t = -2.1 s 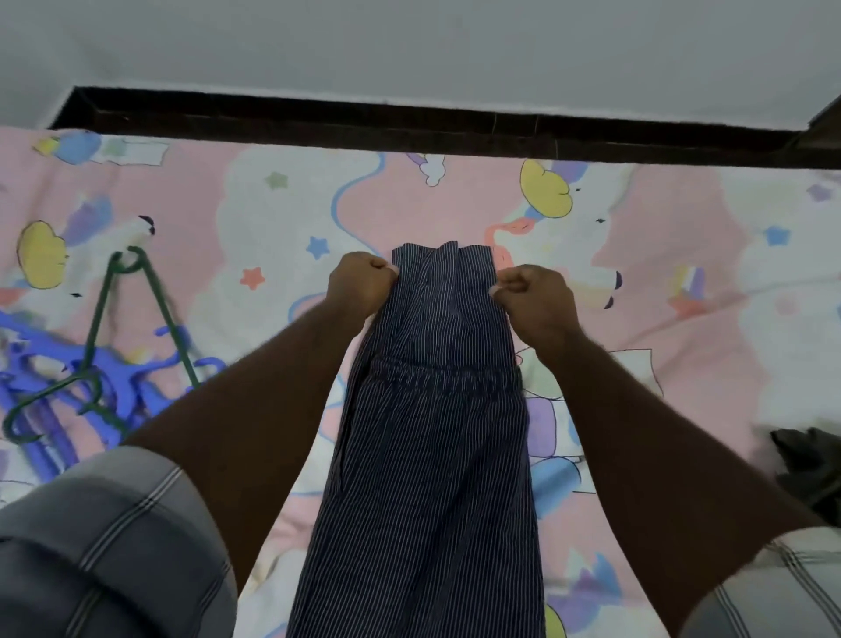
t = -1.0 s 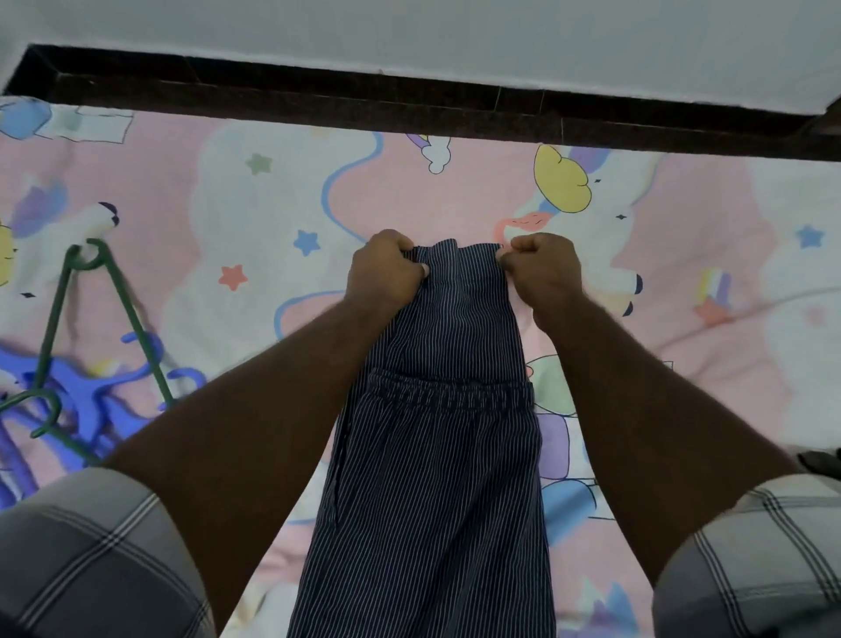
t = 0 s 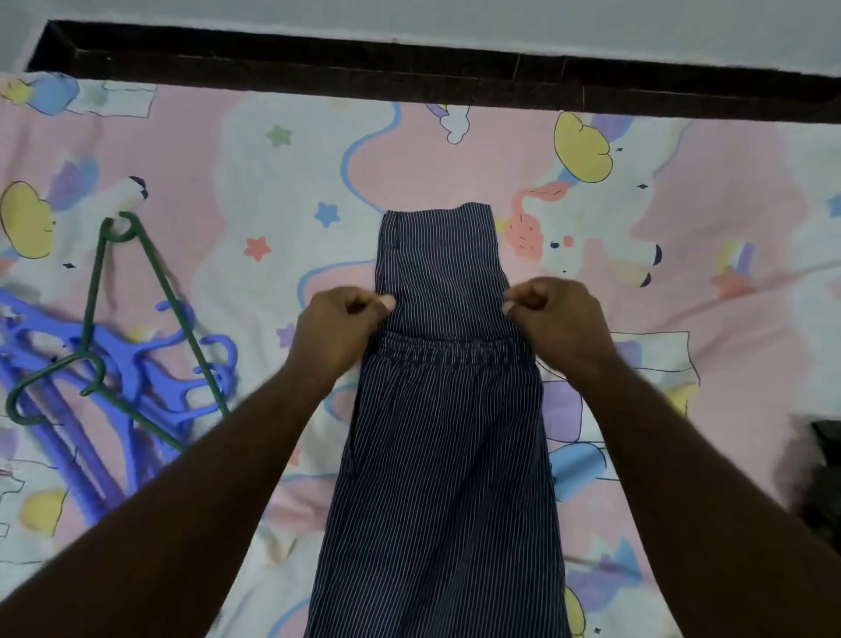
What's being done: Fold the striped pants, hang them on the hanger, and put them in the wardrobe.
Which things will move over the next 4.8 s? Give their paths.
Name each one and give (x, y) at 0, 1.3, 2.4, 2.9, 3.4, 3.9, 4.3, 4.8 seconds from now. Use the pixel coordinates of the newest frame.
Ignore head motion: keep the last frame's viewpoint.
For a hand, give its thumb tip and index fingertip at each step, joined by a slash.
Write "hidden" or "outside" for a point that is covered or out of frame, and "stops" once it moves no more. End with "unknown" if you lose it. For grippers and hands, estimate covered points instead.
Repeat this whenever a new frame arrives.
dark striped pants: (444, 441) (445, 480) (443, 511) (439, 426) (442, 409) (448, 413) (443, 477) (430, 510)
left hand: (391, 298)/(388, 313) (404, 384)/(415, 314) (357, 378)/(379, 353) (369, 258)/(366, 215) (342, 511)/(327, 498) (336, 591)/(340, 591) outside (280, 596)/(260, 582)
right hand: (504, 303)/(503, 298) (533, 412)/(503, 417) (543, 407)/(527, 376) (524, 277)/(513, 204) (534, 542)/(566, 510) (534, 602)/(563, 563) outside (584, 605)/(615, 564)

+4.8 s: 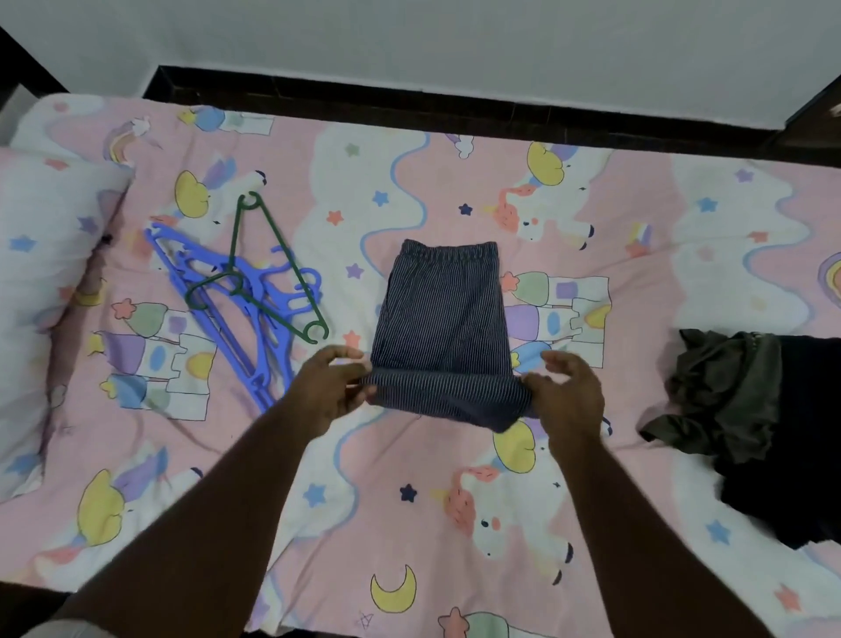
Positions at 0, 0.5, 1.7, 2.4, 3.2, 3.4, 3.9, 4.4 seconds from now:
dark striped pants: (444, 339) (445, 316) stops
green plastic hanger: (260, 274) (260, 274) (263, 262) (439, 243) (440, 254) stops
left hand: (368, 366)/(358, 357) (381, 267)/(372, 263) (274, 365)/(280, 363) (340, 253)/(333, 236) (352, 263)/(361, 261) (351, 268)/(359, 265) (372, 256)/(375, 244) (369, 250)/(379, 245)
right hand: (522, 377)/(538, 357) (507, 276)/(520, 264) (316, 322)/(312, 316) (524, 261)/(516, 259) (520, 266)/(519, 257) (520, 270)/(518, 260) (458, 270)/(454, 260) (454, 277)/(450, 272)

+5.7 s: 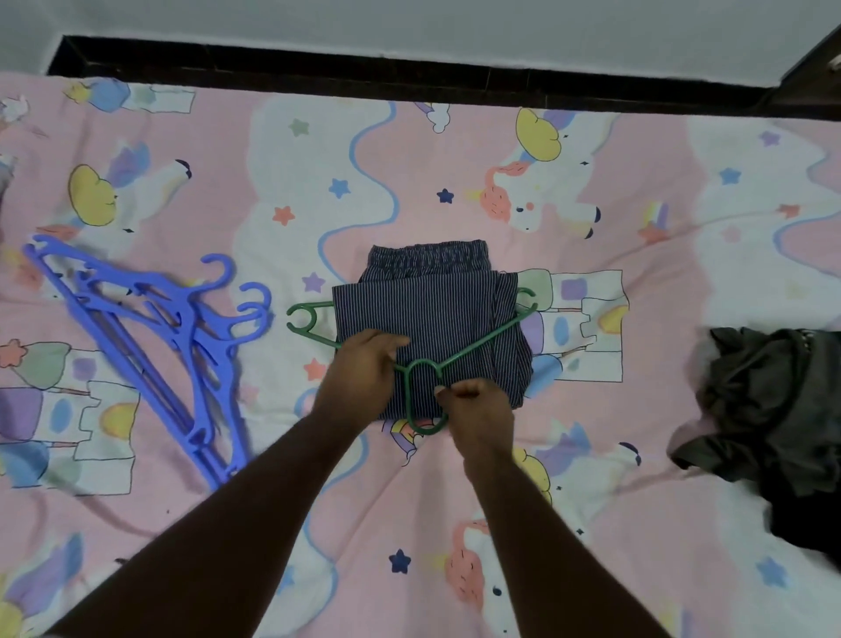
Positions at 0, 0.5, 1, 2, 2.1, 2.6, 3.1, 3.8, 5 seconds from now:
green plastic hanger: (418, 346) (423, 357) (427, 358) (430, 362) (430, 363) (439, 388) (439, 397) (454, 426) (422, 431)
left hand: (382, 356)/(403, 340) (379, 282)/(420, 321) (435, 291)/(430, 281) (456, 261)/(439, 284) (453, 246)/(435, 282) (459, 263)/(437, 279) (441, 266)/(436, 266) (428, 249)/(424, 251) (354, 290)/(351, 289)
right hand: (435, 386)/(443, 394) (444, 431)/(450, 423) (450, 431)/(455, 423) (452, 431)/(457, 423) (455, 433)/(458, 424) (460, 466)/(465, 452) (460, 480)/(465, 467) (454, 521)/(464, 503) (365, 461)/(352, 455)

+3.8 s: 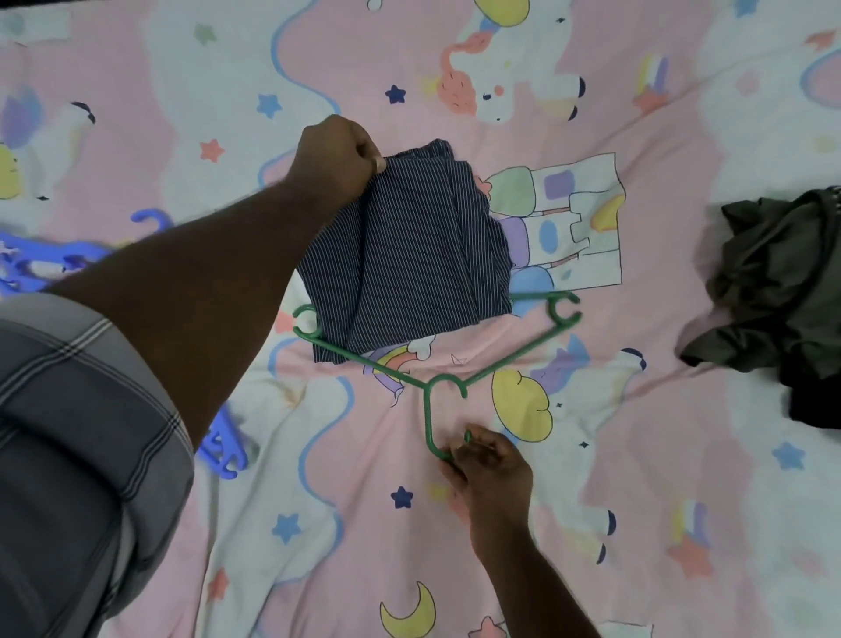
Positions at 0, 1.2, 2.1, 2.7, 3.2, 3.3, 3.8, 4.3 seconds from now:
dark striped pants: (407, 250) (400, 249) (393, 258) (393, 258) (393, 258) (393, 258) (393, 256) (407, 391)
green plastic hanger: (442, 358) (404, 368) (397, 372) (399, 377) (405, 376) (406, 373) (398, 329) hidden
left hand: (378, 161)/(375, 165) (301, 224)/(299, 224) (341, 409)/(351, 374) (357, 450)/(362, 395) (320, 418)/(332, 377) (304, 412)/(318, 382) (236, 374)/(254, 355) outside
right hand: (452, 452)/(461, 433) (347, 407)/(335, 403) (406, 463)/(396, 431) (431, 490)/(418, 458) (508, 368)/(494, 334) (528, 345)/(511, 313) (563, 301)/(545, 290) unknown

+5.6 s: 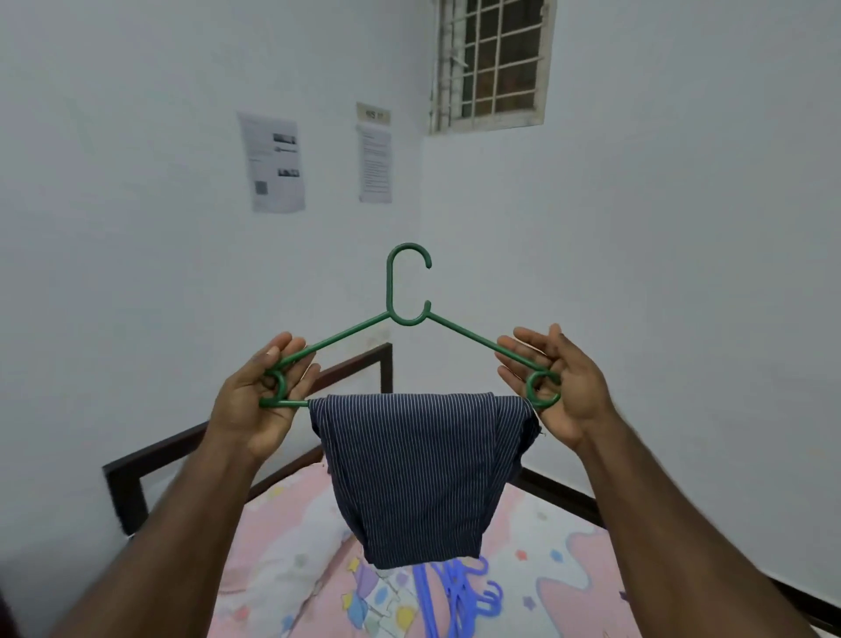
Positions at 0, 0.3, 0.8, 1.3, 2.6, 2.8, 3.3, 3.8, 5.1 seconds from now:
dark striped pants: (422, 471) (370, 494) (193, 635) hidden hidden hidden hidden hidden hidden
green plastic hanger: (410, 349) (352, 357) (94, 435) hidden hidden hidden hidden hidden hidden
left hand: (281, 355)/(293, 343) (199, 375)/(215, 350) outside unknown
right hand: (552, 328)/(515, 337) (481, 333)/(452, 341) (295, 407)/(287, 370) unknown

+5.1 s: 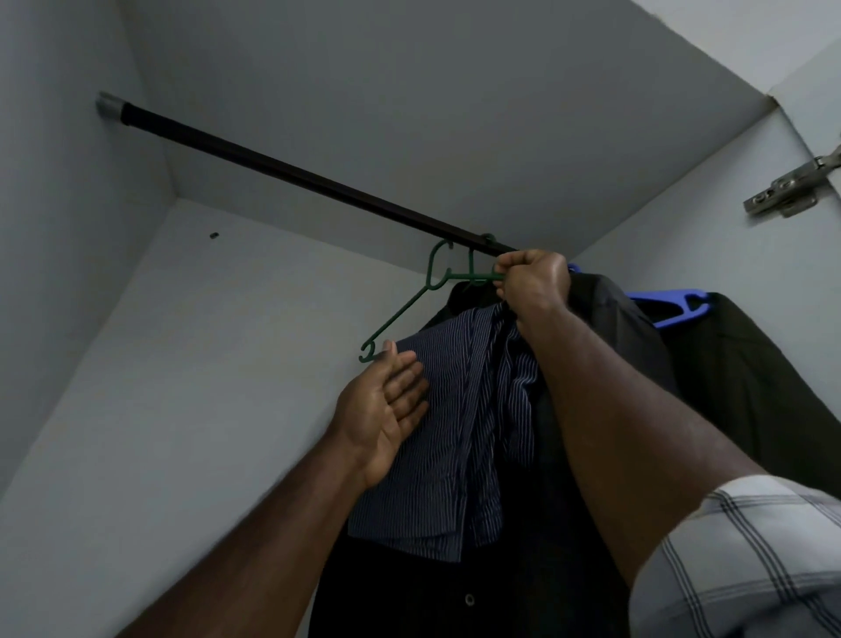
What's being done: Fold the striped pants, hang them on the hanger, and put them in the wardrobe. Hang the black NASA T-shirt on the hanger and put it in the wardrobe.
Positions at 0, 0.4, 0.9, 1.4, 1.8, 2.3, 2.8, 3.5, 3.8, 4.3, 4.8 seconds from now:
dark striped pants: (444, 428) (435, 390) (444, 419) (441, 404) (441, 404) (441, 404) hidden hidden hidden hidden hidden
green plastic hanger: (439, 292) (438, 260) (439, 280) (446, 285) (446, 285) (446, 285) hidden hidden hidden hidden hidden
left hand: (394, 343)/(419, 352) (374, 325)/(400, 337) (407, 345)/(414, 353) (397, 442)/(347, 382) (687, 625)/(534, 428) unknown
right hand: (518, 282)/(497, 266) (515, 254)/(496, 238) (493, 247)/(506, 220) (461, 432)/(470, 337) outside/(741, 399) unknown

